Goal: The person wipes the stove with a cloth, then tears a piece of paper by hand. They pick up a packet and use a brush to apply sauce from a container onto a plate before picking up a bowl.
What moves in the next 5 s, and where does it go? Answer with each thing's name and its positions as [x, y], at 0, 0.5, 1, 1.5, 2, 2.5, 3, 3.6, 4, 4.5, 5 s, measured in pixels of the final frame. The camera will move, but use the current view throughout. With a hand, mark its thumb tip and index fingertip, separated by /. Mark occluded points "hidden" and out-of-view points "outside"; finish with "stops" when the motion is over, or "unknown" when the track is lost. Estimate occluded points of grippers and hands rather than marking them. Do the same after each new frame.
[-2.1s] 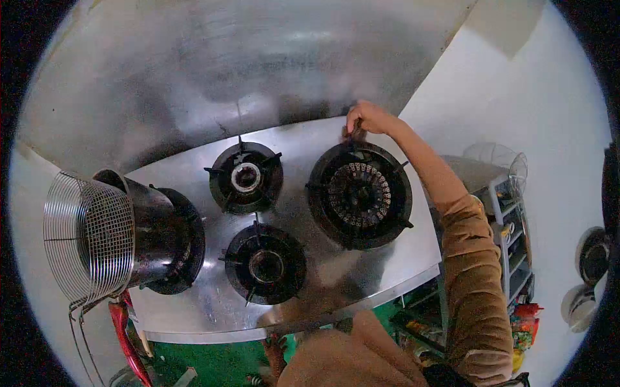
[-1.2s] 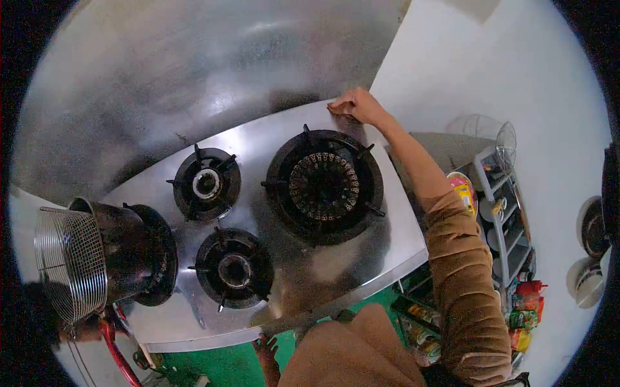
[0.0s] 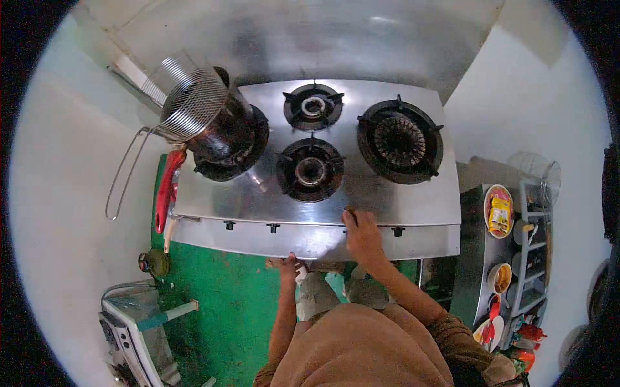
brown cleaning cloth: [351, 215] [253, 203] [252, 202] [251, 202] [256, 169] [249, 186] [241, 204] [220, 214] [359, 257] [290, 249] [454, 238]
left hand: [292, 252]/[288, 249] [302, 264]/[304, 261] [241, 269]/[246, 263] [246, 263]/[251, 259] [230, 247]/[236, 254] [248, 259]/[250, 257] [243, 256]/[244, 257] [233, 246]/[240, 249] [234, 248]/[238, 249] [232, 250]/[236, 250] [231, 247]/[238, 255]
right hand: [350, 227]/[348, 213] [255, 212]/[253, 198] [195, 199]/[199, 187] [247, 212]/[246, 197] [254, 178]/[252, 165] [198, 201]/[203, 188] [241, 218]/[237, 206] [227, 229]/[221, 213] [346, 264]/[357, 253] [285, 260]/[286, 247] [450, 242]/[457, 236]

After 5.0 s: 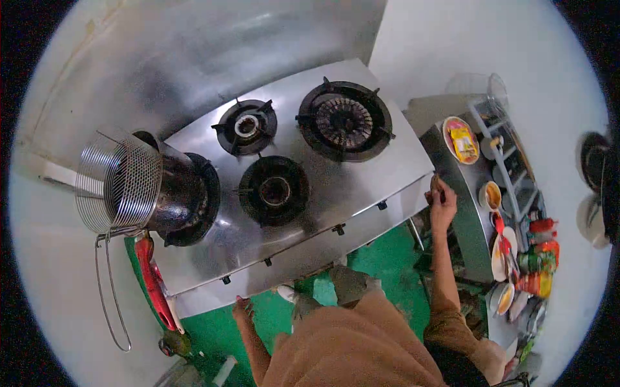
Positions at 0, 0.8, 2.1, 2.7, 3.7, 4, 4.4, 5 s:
brown cleaning cloth: [436, 186] [272, 149] [213, 155] [219, 179] [233, 150] [230, 174] [204, 206] [195, 252]
right hand: [434, 191]/[438, 183] [279, 149]/[265, 134] [214, 157]/[215, 155] [227, 187]/[226, 184] [240, 166]/[237, 163] [235, 174]/[236, 174] [210, 222]/[212, 218] [210, 276]/[196, 271]

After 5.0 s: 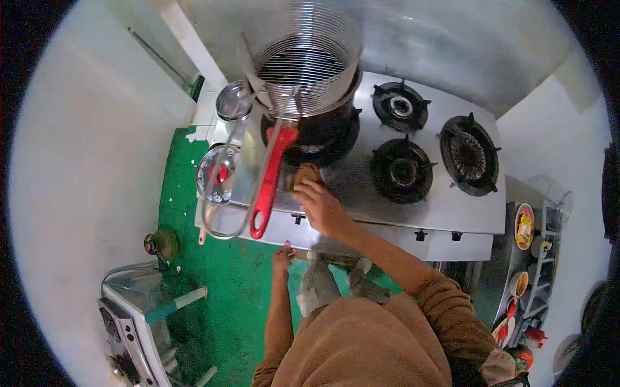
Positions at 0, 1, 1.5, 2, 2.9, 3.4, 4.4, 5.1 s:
brown cleaning cloth: [306, 177] [351, 191] [310, 203] [454, 248] [255, 223] [337, 237] [494, 255] [489, 240]
left hand: [286, 241]/[292, 249] [289, 253]/[293, 250] [287, 244]/[289, 248] [289, 244]/[289, 248] [245, 286]/[249, 288] [237, 275]/[242, 273] [317, 268]/[313, 248] [302, 269]/[306, 243]
right hand: [305, 208]/[295, 194] [345, 219]/[342, 205] [303, 237]/[298, 224] [445, 254]/[449, 248] [250, 244]/[244, 232] [332, 260]/[326, 247] [479, 258]/[485, 251] [478, 246]/[484, 238]

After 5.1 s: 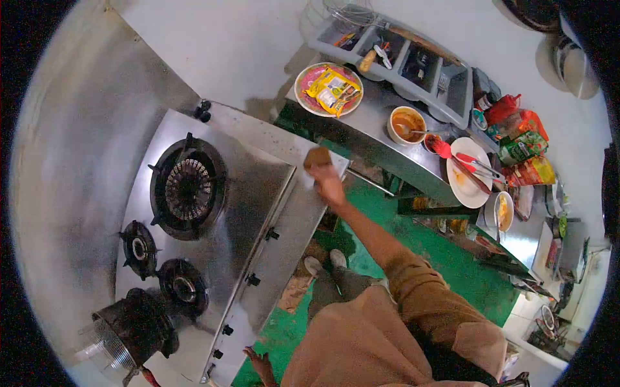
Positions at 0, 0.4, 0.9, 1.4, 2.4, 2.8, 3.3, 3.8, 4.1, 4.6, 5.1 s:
brown cleaning cloth: [318, 160] [316, 164] [253, 123] [233, 130] [219, 106] [219, 105] [220, 106] [220, 106] [222, 108] [179, 120] [167, 133]
left hand: [266, 356]/[245, 347] [263, 350]/[244, 342] [264, 347]/[245, 342] [266, 350]/[247, 350] [266, 345]/[247, 347] [266, 344]/[248, 347] [265, 342]/[248, 347] [266, 342]/[251, 347] [270, 346]/[250, 350] [267, 350]/[249, 349] [276, 351]/[248, 351]
right hand: [317, 180]/[310, 169] [322, 186]/[312, 176] [262, 136]/[253, 133] [246, 141]/[239, 139] [217, 119]/[211, 114] [214, 118]/[207, 112] [215, 122]/[207, 117] [215, 122]/[201, 118] [215, 125]/[201, 121] [194, 123]/[184, 126] [180, 129]/[166, 134]

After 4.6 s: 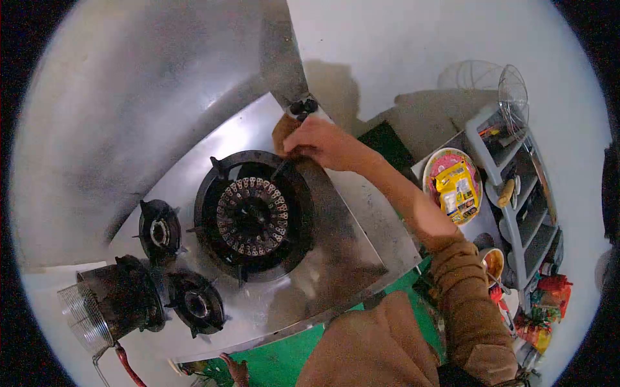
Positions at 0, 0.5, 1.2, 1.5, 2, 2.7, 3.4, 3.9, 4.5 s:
brown cleaning cloth: [286, 134] [256, 133] [252, 102] [286, 131] [220, 127] [201, 135] [321, 168] [331, 267] [280, 291]
right hand: [303, 150]/[289, 149] [276, 137]/[255, 134] [264, 108]/[249, 111] [301, 140]/[285, 146] [228, 131]/[220, 136] [215, 135]/[208, 146] [337, 190]/[314, 187] [350, 291]/[329, 286] [281, 318]/[267, 307]

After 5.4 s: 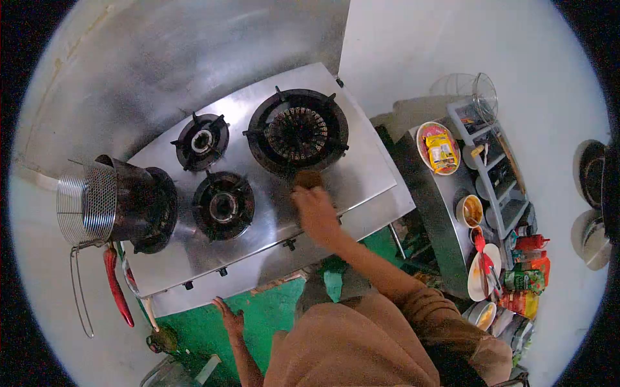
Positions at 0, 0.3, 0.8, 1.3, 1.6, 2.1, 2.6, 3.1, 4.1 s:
brown cleaning cloth: [308, 182] [347, 166] [282, 196] [330, 196] [274, 187] [231, 112] [256, 91] [214, 101] [201, 104]
right hand: [303, 205]/[298, 195] [350, 184]/[343, 175] [286, 219]/[277, 209] [328, 219]/[318, 206] [276, 214]/[264, 200] [239, 111]/[229, 115] [260, 92]/[256, 96] [221, 105]/[213, 109] [211, 102]/[203, 108]

